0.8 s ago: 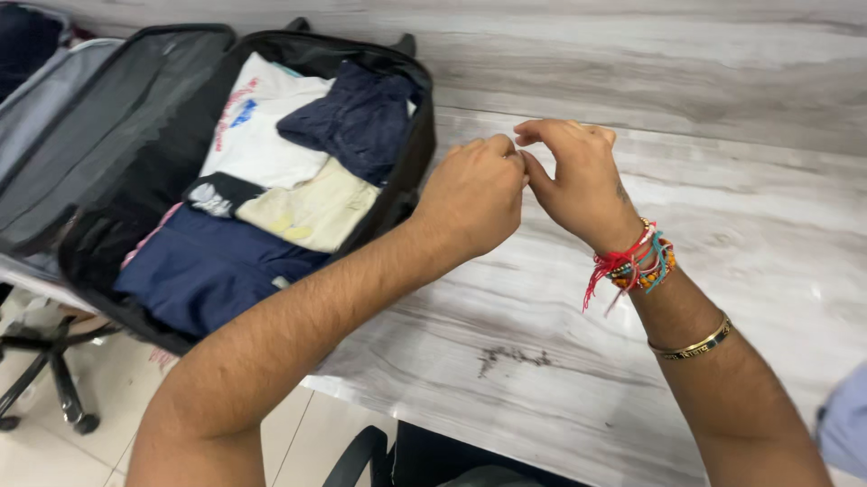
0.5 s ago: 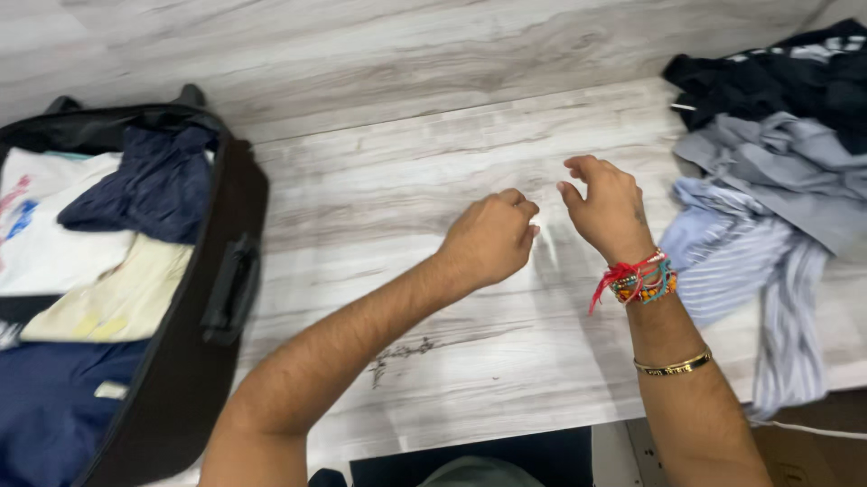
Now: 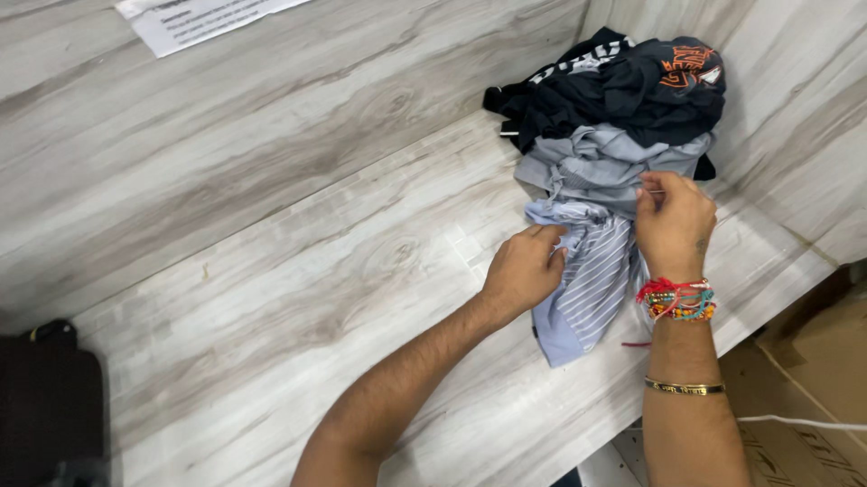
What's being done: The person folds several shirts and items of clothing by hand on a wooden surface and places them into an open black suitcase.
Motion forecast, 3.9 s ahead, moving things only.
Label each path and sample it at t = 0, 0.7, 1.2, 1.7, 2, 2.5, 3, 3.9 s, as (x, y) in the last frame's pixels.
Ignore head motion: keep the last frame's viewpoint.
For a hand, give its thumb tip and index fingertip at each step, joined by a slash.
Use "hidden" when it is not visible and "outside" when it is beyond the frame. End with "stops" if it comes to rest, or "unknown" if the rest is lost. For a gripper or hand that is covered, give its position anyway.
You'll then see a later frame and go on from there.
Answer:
dark suitcase with packed clothes: (51, 413) (51, 413) (51, 413) (51, 413) (51, 413) (51, 413) outside (299, 313)
black shirt with orange print: (650, 89) (649, 77) (258, 306) (291, 402) (336, 328) hidden hidden (337, 221)
left hand: (561, 251)/(562, 231) (522, 216)/(512, 167) (286, 292)/(225, 257) (285, 396)/(239, 357) outside outside outside outside
right hand: (637, 190)/(643, 177) (569, 104)/(581, 100) (284, 203)/(281, 209) (280, 366)/(267, 320) (358, 329)/(345, 312) outside outside outside

